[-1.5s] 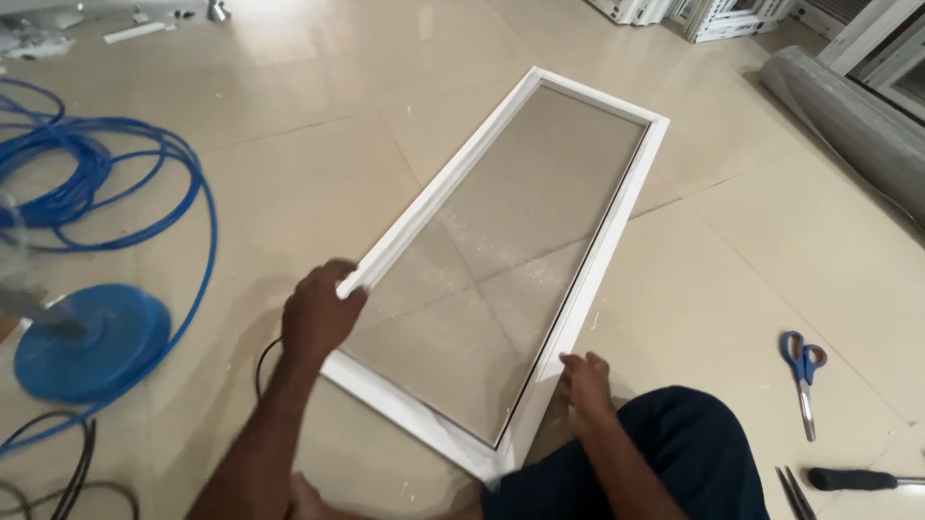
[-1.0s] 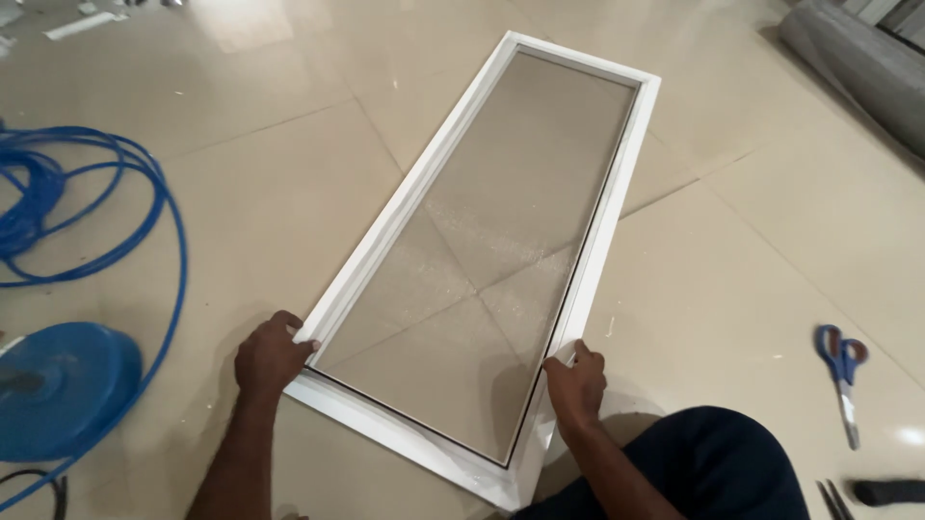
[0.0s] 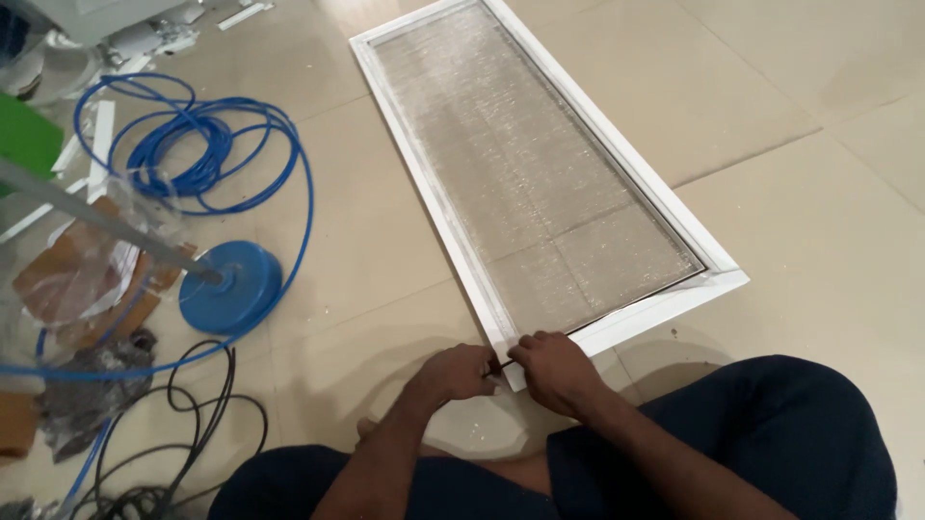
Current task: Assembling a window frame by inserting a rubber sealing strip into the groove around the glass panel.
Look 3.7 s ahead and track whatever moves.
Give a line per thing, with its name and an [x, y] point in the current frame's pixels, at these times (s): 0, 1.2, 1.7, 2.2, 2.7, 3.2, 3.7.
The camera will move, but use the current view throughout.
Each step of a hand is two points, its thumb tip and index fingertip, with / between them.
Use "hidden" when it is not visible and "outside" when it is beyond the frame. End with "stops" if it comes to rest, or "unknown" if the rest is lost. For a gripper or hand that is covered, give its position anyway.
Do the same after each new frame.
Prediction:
white window frame with mesh panel: [532, 173] [554, 207] [544, 181] [527, 192] [527, 194] [516, 177] [510, 173]
black rubber sealing strip: [499, 370] [265, 368] [368, 347] [384, 303] stops
left hand: [497, 387]/[490, 369] [31, 368]/[9, 358] [260, 310]/[260, 285] [504, 288]/[487, 306] [511, 298]/[499, 307] [524, 294]/[513, 302] [515, 307]/[501, 317]
right hand: [534, 370]/[516, 355] [583, 347]/[579, 339] [579, 360]/[566, 339] outside outside outside outside

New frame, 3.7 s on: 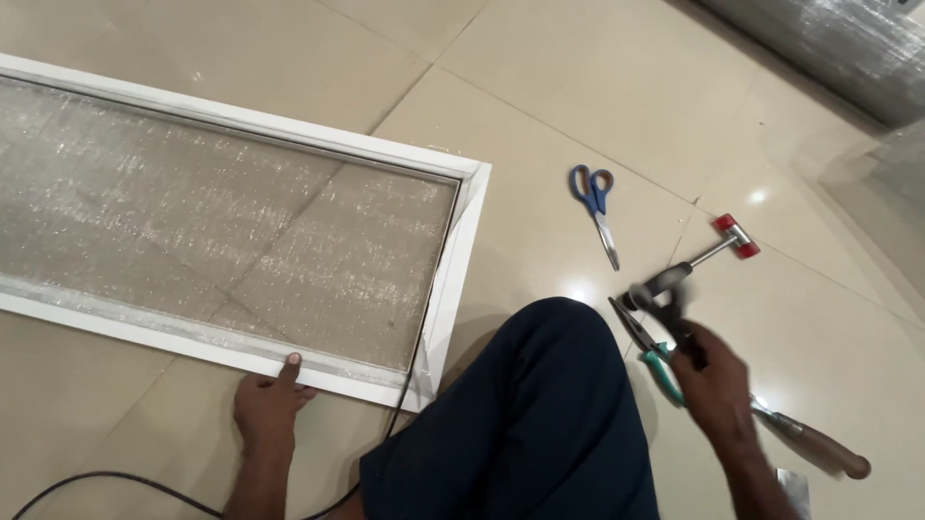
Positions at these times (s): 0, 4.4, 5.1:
white window frame with mesh panel: [188, 220] [118, 298] [118, 298]
black two-wheeled spline roller: [669, 315] [273, 372] [329, 356]
left hand: [294, 355]/[288, 373] [192, 430]/[195, 409] [261, 378]/[273, 354]
right hand: [669, 355]/[677, 322] [296, 454]/[294, 438] [343, 410]/[340, 398]

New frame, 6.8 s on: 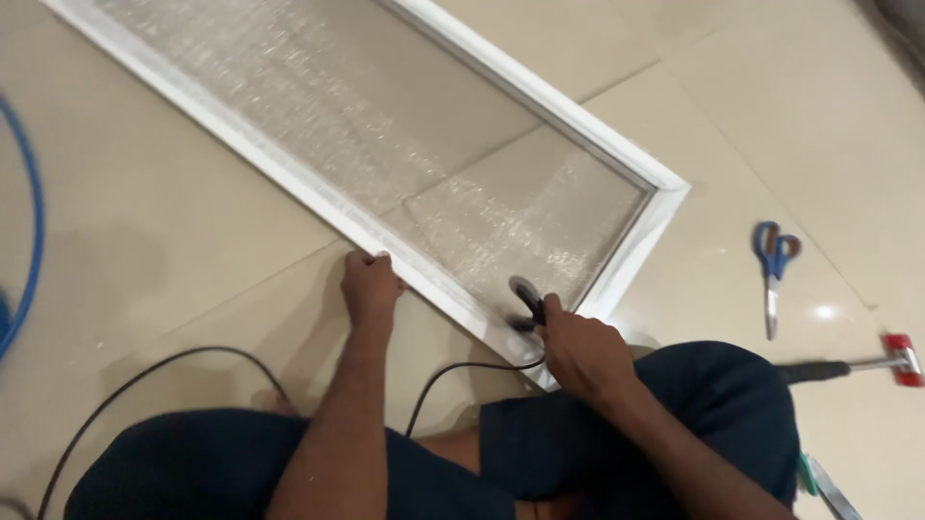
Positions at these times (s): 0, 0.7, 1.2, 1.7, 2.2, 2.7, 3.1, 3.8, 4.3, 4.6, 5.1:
white window frame with mesh panel: [376, 130] [391, 101] [396, 96] [403, 121] [446, 185] stops
black rubber sealing strip: [214, 348] [214, 348] [214, 348] [214, 348] [214, 348] [420, 328] [335, 223] [369, 168] [333, 165] [383, 202] [373, 209]
black two-wheeled spline roller: [530, 306] [363, 163] [335, 149] [546, 313] [549, 311] [555, 320] [558, 323] [553, 307] [571, 297] [555, 317] [550, 324]
left hand: [386, 248]/[376, 260] [384, 254]/[378, 255] [387, 255]/[377, 254] [396, 264]/[375, 260] [487, 333]/[488, 312] [446, 344]/[440, 320] [394, 247]/[375, 234] [443, 250]/[449, 211] [513, 315]/[508, 310] [484, 308]/[488, 301] [479, 306]/[469, 301]
right hand: [535, 327]/[548, 313] [368, 183]/[386, 169] [343, 168]/[361, 154] [565, 335]/[566, 309] [571, 343]/[570, 322] [578, 347]/[576, 327] [580, 349]/[573, 333] [578, 338]/[576, 320] [576, 316]/[597, 305] [563, 339]/[577, 318] [556, 340]/[574, 328]

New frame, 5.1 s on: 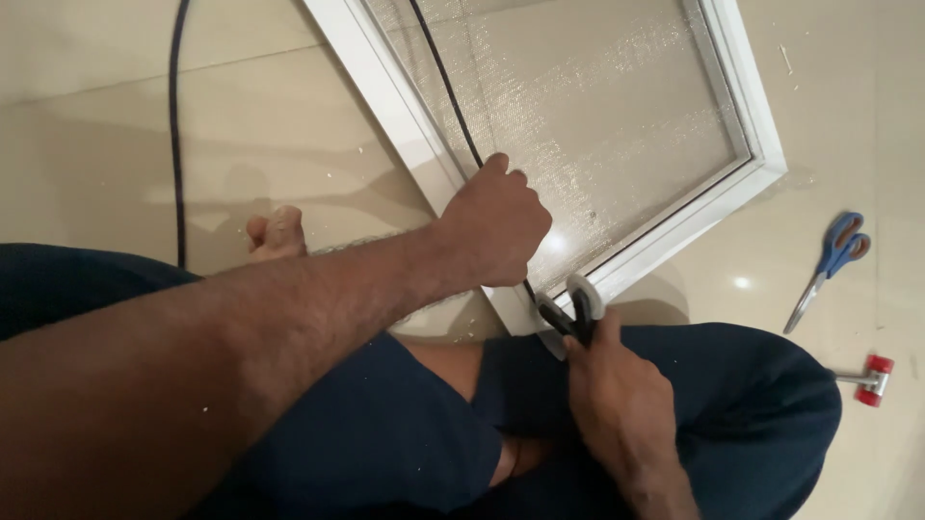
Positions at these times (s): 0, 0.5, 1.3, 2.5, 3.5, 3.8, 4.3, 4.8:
white window frame with mesh panel: [549, 87] [549, 87] [549, 87] [549, 87] [533, 35] [525, 13] outside outside
black rubber sealing strip: [441, 69] [444, 79] [445, 102] [472, 84] outside stops
black two-wheeled spline roller: [575, 316] [578, 318] [557, 307] [551, 283] [524, 251] [517, 231] [477, 152] [521, 234]
left hand: [504, 255]/[496, 243] [497, 253]/[493, 248] [486, 247]/[489, 238] [444, 43]/outside outside outside outside outside
right hand: [575, 340]/[600, 333] [574, 343]/[601, 337] [555, 337]/[587, 319] [546, 314]/[589, 279] [516, 281]/[567, 243] [509, 254]/[563, 227] [467, 182]/[510, 161] [516, 261]/[557, 238]

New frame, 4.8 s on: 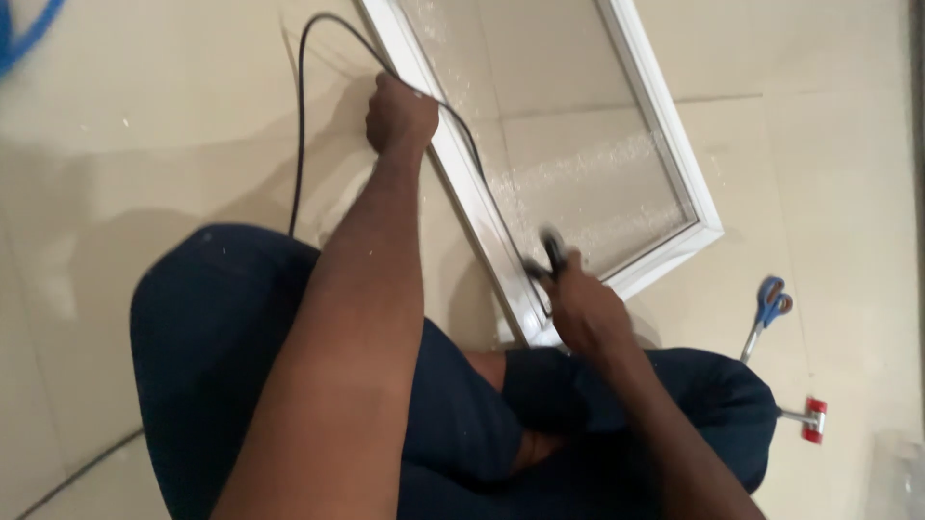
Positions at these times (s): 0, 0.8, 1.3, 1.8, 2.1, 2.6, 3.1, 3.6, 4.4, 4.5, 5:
white window frame with mesh panel: [535, 108] [521, 101] [534, 68] [565, 21] [565, 21] [537, 49] [519, 70] [515, 91] [519, 97] [520, 102] [557, 116]
black rubber sealing strip: [354, 32] [354, 32] [354, 32] outside outside outside stops
black two-wheeled spline roller: [549, 263] [623, 311] [631, 307] [572, 227] [539, 196] [543, 195] [534, 199] [531, 191] [530, 195] [528, 184] [587, 305]
left hand: [426, 104]/[397, 94] [425, 105]/[400, 96] [436, 117]/[412, 104] [522, 43]/[515, 29] [472, 29]/[454, 21] [426, 75]/[408, 85] [417, 74]/[405, 69] [415, 78]/[400, 75] [416, 87]/[402, 85] [414, 88]/[399, 84] [440, 82]/[424, 71]
right hand: [549, 281]/[573, 266] [601, 322]/[622, 319] [621, 324]/[627, 324] [573, 237]/[581, 246] [543, 202]/[556, 198] [539, 203]/[568, 187] [527, 208]/[558, 195] [524, 200]/[551, 193] [525, 209]/[556, 189] [522, 198]/[552, 178] [601, 318]/[612, 303]

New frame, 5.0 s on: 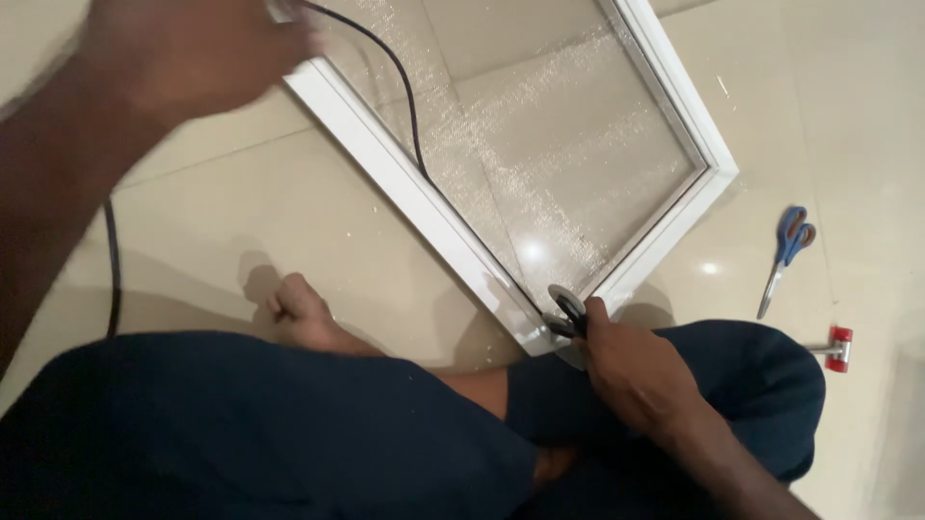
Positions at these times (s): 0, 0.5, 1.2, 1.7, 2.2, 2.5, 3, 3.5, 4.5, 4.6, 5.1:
black two-wheeled spline roller: [568, 316] [771, 356] outside hidden hidden hidden hidden hidden hidden hidden hidden
green-handled long-nose pliers: hidden hidden [751, 436] [809, 422] [648, 388] [617, 376] [608, 370] [614, 360] [619, 362] [621, 360] [738, 382]
left hand: [307, 43]/[284, 27] [573, 289]/[596, 276] [534, 323]/[549, 314] [539, 335]/[544, 330] [656, 396]/[668, 403] [597, 367]/[631, 380] [604, 365]/[633, 379] [602, 360]/[629, 373] [605, 366]/[637, 376] [606, 363]/[638, 375] [617, 364]/[623, 365]
right hand: [584, 343]/[598, 318] [750, 363]/[743, 365] [740, 452]/[780, 444] [797, 426]/[798, 423] [661, 421]/[660, 349] [640, 421]/[624, 351] [633, 414]/[627, 363] [624, 400]/[615, 351] [624, 404]/[615, 355] [625, 403]/[619, 356] [707, 412]/[716, 371]

